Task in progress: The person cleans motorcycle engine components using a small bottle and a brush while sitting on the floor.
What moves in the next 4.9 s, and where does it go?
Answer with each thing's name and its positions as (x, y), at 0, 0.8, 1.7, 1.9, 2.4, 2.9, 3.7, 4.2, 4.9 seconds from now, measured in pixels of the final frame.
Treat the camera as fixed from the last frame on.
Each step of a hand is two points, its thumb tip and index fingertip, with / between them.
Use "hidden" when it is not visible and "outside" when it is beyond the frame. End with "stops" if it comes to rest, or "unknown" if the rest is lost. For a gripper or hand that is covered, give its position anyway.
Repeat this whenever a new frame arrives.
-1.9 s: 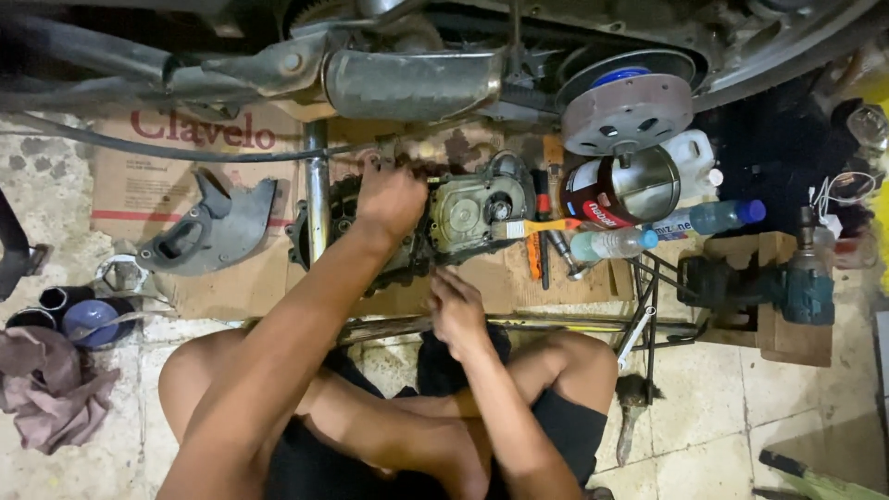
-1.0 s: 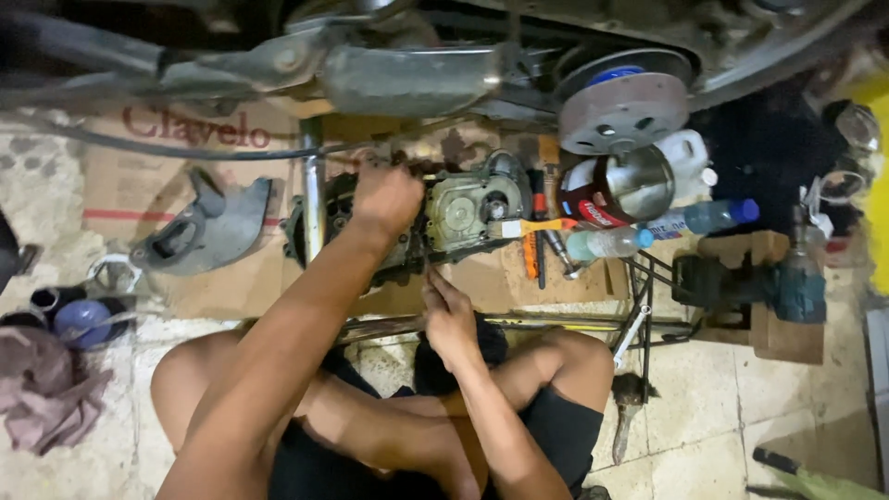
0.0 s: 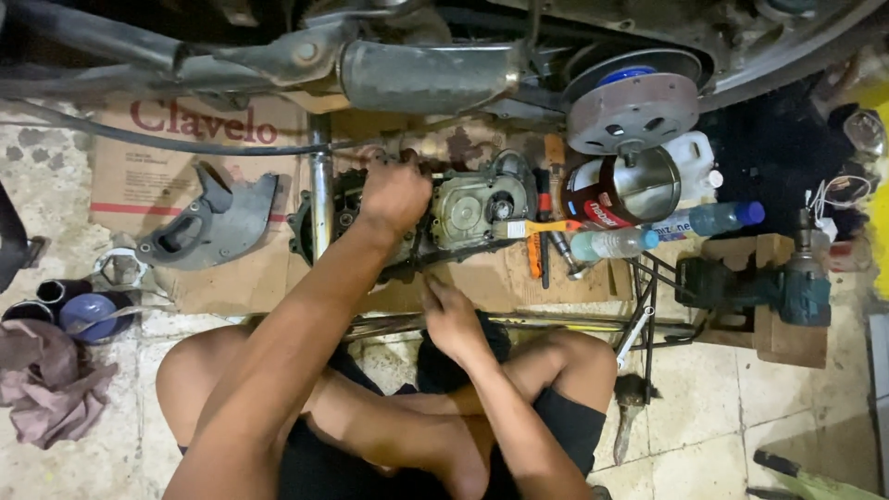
red toothbrush: (422, 275) (459, 266) (477, 272) (454, 277) (471, 270) (453, 276) (451, 266) (451, 277) (433, 263)
left hand: (406, 195)/(398, 207) (409, 193)/(409, 193) (410, 187)/(408, 186) (411, 192)/(409, 193) (408, 193)/(403, 202) (407, 189)/(405, 186) (412, 186)/(410, 182) (410, 191)/(406, 195) (409, 184)/(406, 186)
right hand: (421, 279)/(424, 266) (450, 305)/(456, 304) (472, 306)/(477, 297) (455, 306)/(454, 306) (464, 286)/(467, 281) (454, 308)/(459, 300) (461, 282)/(457, 274) (441, 311)/(435, 297) (429, 291)/(435, 295)

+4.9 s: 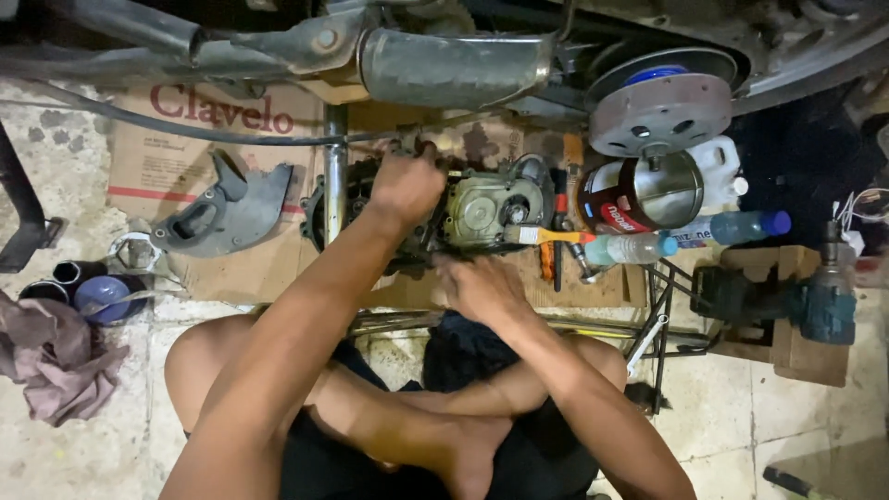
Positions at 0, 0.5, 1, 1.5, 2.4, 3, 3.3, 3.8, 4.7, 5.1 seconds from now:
red toothbrush: (446, 264) (441, 264) (436, 264) (446, 262) (467, 260) (467, 253) (468, 256) (463, 250) (456, 241) (471, 251)
left hand: (425, 182)/(422, 184) (430, 181)/(423, 180) (427, 182)/(428, 178) (425, 181)/(423, 174) (414, 183)/(403, 202) (424, 184)/(414, 191) (424, 179)/(412, 200) (425, 182)/(414, 198) (436, 185)/(429, 189) (435, 178)/(424, 183)
right hand: (441, 292)/(446, 296) (422, 298)/(421, 307) (432, 308)/(431, 311) (423, 298)/(427, 300) (468, 275)/(459, 260) (481, 278)/(490, 288) (470, 278)/(478, 287) (455, 239)/(462, 255) (459, 260)/(462, 273) (472, 259)/(479, 264)

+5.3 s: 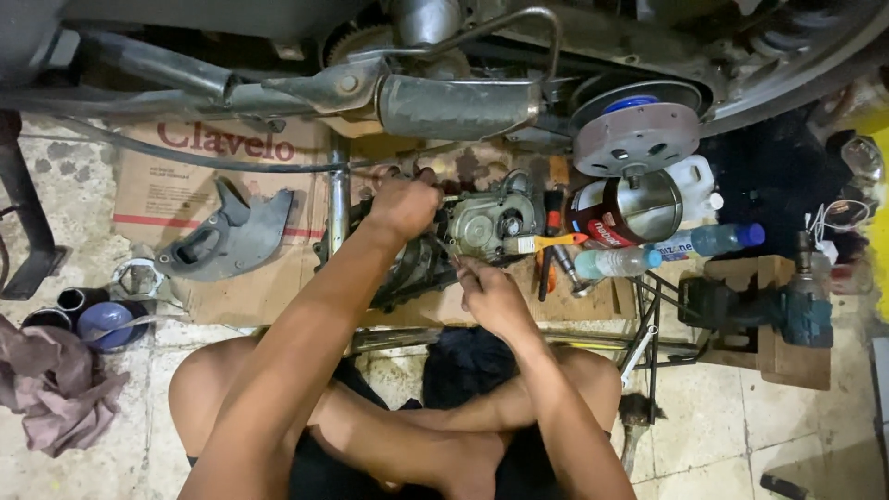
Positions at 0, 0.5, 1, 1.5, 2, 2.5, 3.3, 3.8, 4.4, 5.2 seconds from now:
red toothbrush: (458, 262) (465, 261) (472, 259) (476, 234) hidden hidden (495, 258) (489, 294) (485, 279) (485, 279)
left hand: (430, 201)/(424, 189) (431, 200)/(427, 198) (426, 201)/(415, 216) (429, 206)/(421, 226) (421, 208)/(418, 205) (426, 198)/(428, 199) (422, 206)/(428, 189) (421, 219)/(403, 209) (418, 214)/(406, 211) (423, 206)/(417, 203)
right hand: (463, 271)/(457, 265) (439, 278)/(439, 271) (468, 266)/(478, 277) (479, 259)/(470, 251) (470, 237)/(464, 235) (483, 255)/(491, 263) (492, 280)/(486, 270) (503, 314)/(499, 306) (559, 241)/(546, 254) (531, 233)/(537, 228)

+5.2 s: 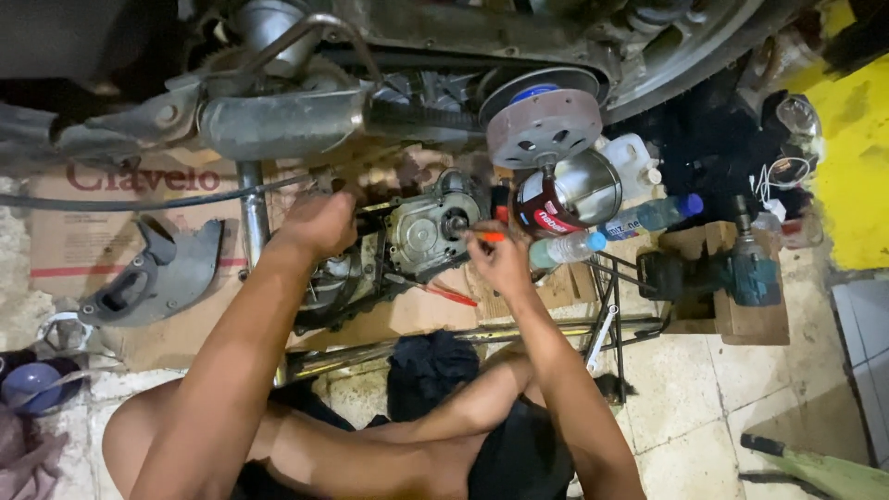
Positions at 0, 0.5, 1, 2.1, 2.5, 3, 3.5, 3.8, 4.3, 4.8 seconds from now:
paintbrush with yellow-orange handle: (478, 235) (475, 248) (471, 237) (431, 249) (435, 277) (440, 273) (496, 233) (489, 241) stops
left hand: (350, 228)/(346, 225) (354, 227)/(347, 224) (359, 227)/(346, 226) (344, 238)/(341, 228) (349, 235)/(341, 234) (348, 213)/(346, 230) (343, 231)/(344, 217) (343, 234)/(345, 211) (343, 229)/(345, 203) (342, 221)/(347, 209)
right hand: (466, 238)/(472, 233) (469, 243)/(471, 237) (457, 245)/(464, 237) (423, 259)/(421, 245) (425, 286)/(422, 275) (431, 278)/(438, 269) (511, 234)/(516, 243) (479, 285)/(482, 283) (442, 311)/(447, 303) (403, 285)/(405, 280)

